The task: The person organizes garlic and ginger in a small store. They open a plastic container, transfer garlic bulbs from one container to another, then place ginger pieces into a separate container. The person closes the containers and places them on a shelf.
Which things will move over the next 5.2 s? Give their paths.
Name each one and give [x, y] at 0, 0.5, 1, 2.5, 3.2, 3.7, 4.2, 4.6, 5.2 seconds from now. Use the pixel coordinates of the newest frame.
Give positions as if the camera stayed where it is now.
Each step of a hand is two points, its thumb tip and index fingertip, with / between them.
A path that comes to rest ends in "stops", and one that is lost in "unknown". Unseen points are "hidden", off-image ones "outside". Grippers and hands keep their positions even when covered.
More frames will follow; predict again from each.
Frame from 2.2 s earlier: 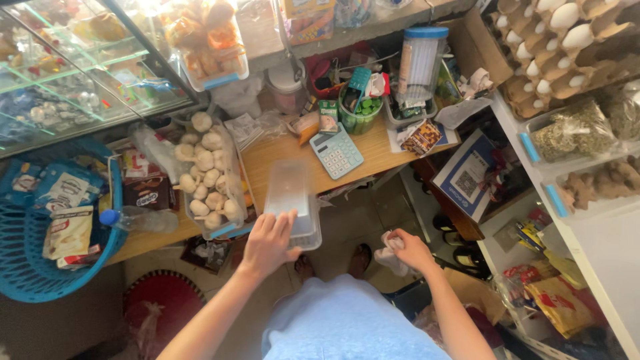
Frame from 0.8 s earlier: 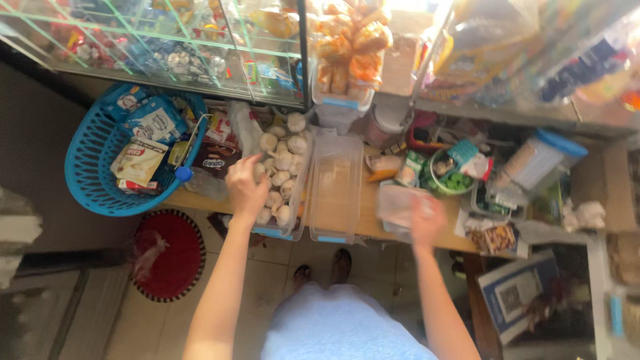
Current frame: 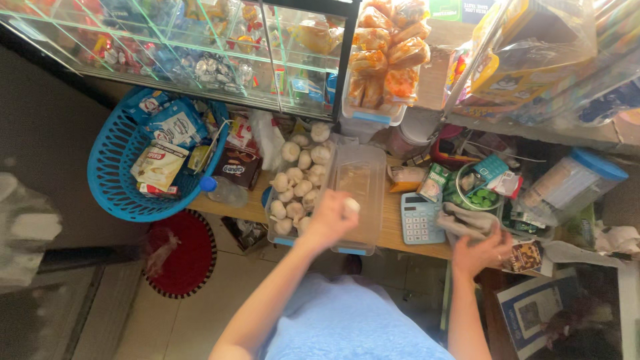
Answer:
garlic bulb: [351, 207] [349, 217] hidden [355, 234] stops
garlic bulb: hidden hidden [279, 191] [343, 204] [348, 212] [352, 218] stops
garlic bulb: hidden hidden hidden hidden [304, 186] [344, 204] stops
garlic bulb: hidden hidden hidden hidden hidden [313, 201] [307, 197] [364, 174] hidden
left hand: [354, 216]/[347, 198] [284, 191]/[286, 172] [266, 210]/[255, 191] [280, 198]/[275, 179] [272, 210]/[271, 202] [274, 213]/[273, 204] [274, 213]/[273, 203] [272, 214]/[271, 203] [284, 203]/[277, 188]
right hand: [466, 235]/[493, 224] [352, 230]/[344, 208] [277, 194]/[270, 176] [343, 199]/[346, 190] [301, 194]/[308, 171] [357, 202]/[354, 196] [312, 211]/[301, 194] [363, 176]/[358, 166] [300, 206]/[302, 183]

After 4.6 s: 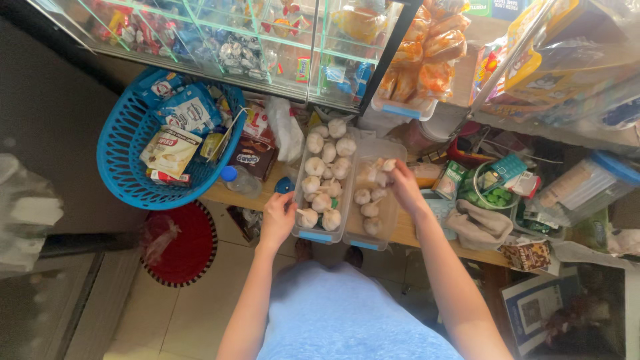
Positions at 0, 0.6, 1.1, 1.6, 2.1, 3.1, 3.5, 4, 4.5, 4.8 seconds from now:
garlic bulb: [331, 188] [328, 184] [337, 188] [363, 183] [386, 178] [372, 173] [372, 173] [372, 173] hidden hidden
garlic bulb: [307, 217] [307, 217] [307, 217] [307, 217] [307, 217] [303, 218] [298, 187] [360, 227] stops
garlic bulb: [321, 202] [321, 202] [321, 202] [321, 202] [321, 202] [316, 205] [329, 181] [383, 205] hidden hidden
garlic bulb: hidden hidden hidden hidden hidden hidden hidden hidden [335, 190] [366, 181]
left hand: [295, 204]/[294, 193] [314, 194]/[306, 178] [326, 191]/[325, 189] [258, 230]/[245, 223] [312, 210]/[308, 191] [295, 219]/[297, 212] [292, 197]/[289, 197] [339, 206]/[344, 203] [324, 188]/[321, 182] [323, 185]/[325, 174]
right hand: [388, 168]/[382, 158] [328, 197]/[331, 174] [340, 197]/[342, 176] [361, 194]/[362, 175] [385, 177]/[388, 176] [316, 206]/[315, 193] [340, 182]/[347, 178] [384, 210]/[389, 203] [339, 195]/[339, 180] [358, 181]/[360, 172]

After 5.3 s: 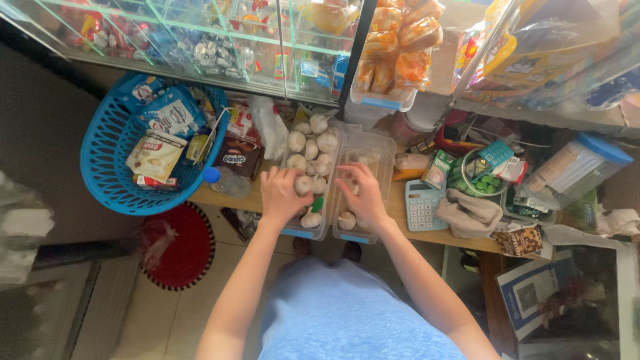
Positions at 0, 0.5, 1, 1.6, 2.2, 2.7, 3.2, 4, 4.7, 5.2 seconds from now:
garlic bulb: [303, 184] [367, 180] hidden hidden hidden hidden hidden hidden hidden hidden
garlic bulb: [310, 219] [310, 218] [365, 192] hidden hidden hidden hidden hidden hidden hidden
garlic bulb: hidden hidden hidden [322, 163] [373, 176] hidden hidden hidden hidden hidden
garlic bulb: hidden hidden hidden hidden [317, 182] [317, 182] [317, 182] [317, 182] [355, 147] hidden
left hand: [310, 195]/[304, 172] [315, 222]/[310, 204] [315, 180]/[317, 166] [324, 174]/[317, 152] [281, 206]/[276, 199] [283, 217]/[285, 206] [293, 216]/[291, 198] stops
right hand: [340, 182]/[340, 168] [360, 178]/[364, 173] [372, 175]/[358, 176] [341, 168]/[334, 159] [365, 177]/[373, 169] [369, 212]/[365, 204] [332, 177]/[327, 156] [333, 175]/[333, 168] [364, 148]/[369, 150] [333, 155]/[333, 134]

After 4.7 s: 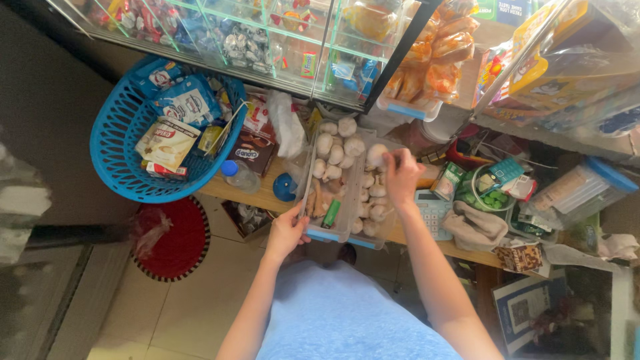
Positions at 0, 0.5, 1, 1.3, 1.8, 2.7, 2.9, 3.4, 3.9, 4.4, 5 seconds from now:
garlic bulb: [354, 146] [353, 150] [384, 186] hidden hidden hidden hidden hidden hidden hidden hidden
garlic bulb: hidden hidden [333, 172] [333, 172] [321, 192] [325, 192] [384, 174] hidden hidden hidden hidden
garlic bulb: hidden hidden hidden hidden hidden hidden hidden [364, 178] [386, 170] hidden hidden
left hand: [307, 219]/[305, 199] [308, 220]/[306, 201] [307, 219]/[304, 200] [308, 220]/[304, 201] [302, 220]/[298, 200] [309, 193]/[313, 187] [320, 188]/[325, 181] [358, 173]/[362, 166] [341, 185]/[336, 179] [319, 162]/[329, 145] [321, 180]/[308, 162]
right hand: [383, 156]/[387, 159] [350, 161]/[352, 140] [381, 190]/[389, 174] [349, 174]/[348, 163] [325, 199]/[328, 184] [319, 205]/[318, 178] [374, 178]/[388, 162] [361, 186]/[366, 160] [390, 163]/[394, 154] [386, 162]/[384, 158] [393, 151]/[387, 153]

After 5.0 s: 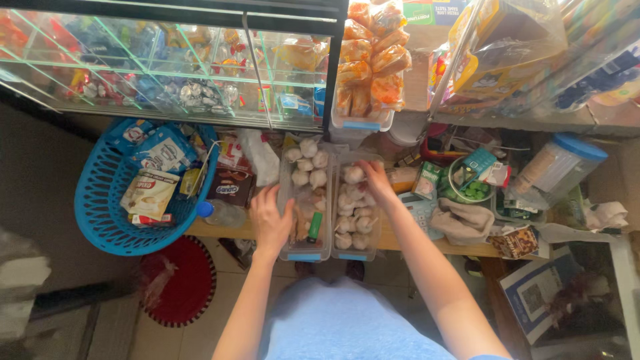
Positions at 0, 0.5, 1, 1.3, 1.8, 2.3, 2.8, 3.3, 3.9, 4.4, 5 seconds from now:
clear perforated tray with blue handle: [306, 200] [311, 204] [305, 205] [305, 208] [298, 213] [304, 210] [296, 209] [306, 210] [298, 214] [311, 215] [292, 212]
garlic bulb: [320, 159] [322, 153] [354, 205] hidden hidden hidden hidden hidden hidden hidden hidden
garlic bulb: hidden hidden [322, 166] [322, 166] [347, 165] hidden hidden hidden hidden hidden hidden
garlic bulb: [318, 178] [318, 178] [318, 178] [318, 178] [318, 178] [317, 187] [357, 160] hidden hidden hidden hidden
garlic bulb: hidden hidden hidden hidden hidden hidden [300, 172] [300, 172] [353, 174] hidden hidden
garlic bulb: hidden hidden [284, 191] [284, 191] [284, 191] [284, 191] [284, 191] [284, 191] [284, 191] [284, 191] [348, 182]
left hand: [291, 201]/[277, 186] [283, 221]/[281, 214] [278, 219]/[272, 208] [275, 220]/[272, 209] [264, 226]/[261, 217] [272, 223]/[270, 212] [262, 223]/[259, 213] [275, 224]/[273, 214] [263, 225]/[261, 215] [276, 226]/[274, 218] [259, 229]/[255, 219]
right hand: [362, 161]/[358, 164] [318, 164]/[322, 142] [349, 216]/[357, 197] [332, 188]/[331, 178] [341, 169]/[354, 156] [316, 198]/[322, 177] [349, 170]/[362, 155] [335, 183]/[335, 169] [353, 177]/[361, 175] [351, 202]/[359, 202] [367, 171]/[370, 171]

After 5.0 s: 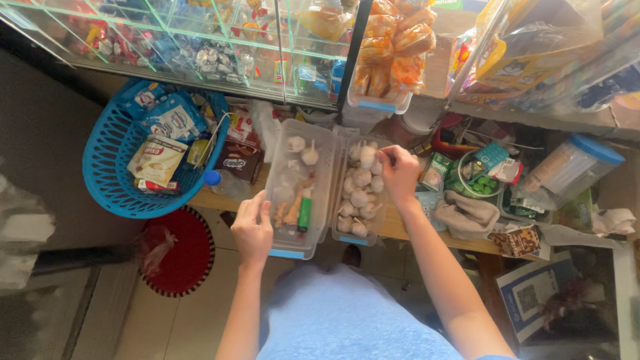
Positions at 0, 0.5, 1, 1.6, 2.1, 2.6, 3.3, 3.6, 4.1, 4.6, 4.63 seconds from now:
clear perforated tray with blue handle: [300, 189] [305, 193] [320, 204] [322, 197] [313, 205] [315, 206] [324, 225] [291, 259] [208, 314] [174, 329] [171, 332]
green lighter: [304, 213] [304, 213] [304, 213] [304, 213] [304, 213] [304, 213] [338, 294] outside outside outside [119, 352]
garlic bulb: [310, 156] [310, 156] [310, 156] [385, 166] hidden hidden hidden hidden hidden hidden hidden
garlic bulb: [295, 144] [295, 144] [295, 144] [295, 144] [371, 154] hidden hidden hidden hidden hidden hidden
left hand: [266, 203]/[263, 192] [270, 203]/[266, 193] [287, 209]/[284, 198] [285, 204]/[284, 193] [272, 210]/[272, 200] [285, 228]/[280, 217] [292, 245]/[287, 234] [259, 274]/[254, 262] [175, 335]/[169, 322] [143, 351]/[136, 341] [140, 355]/[133, 346]
right hand: [379, 154]/[382, 154] [362, 156]/[365, 154] [348, 170]/[352, 169] [375, 171]/[378, 164] [366, 146]/[373, 139] [344, 185]/[339, 178] [339, 282]/[338, 258] [304, 308]/[291, 297] [227, 262]/[238, 291] [201, 249]/[195, 272] [196, 248]/[192, 266]

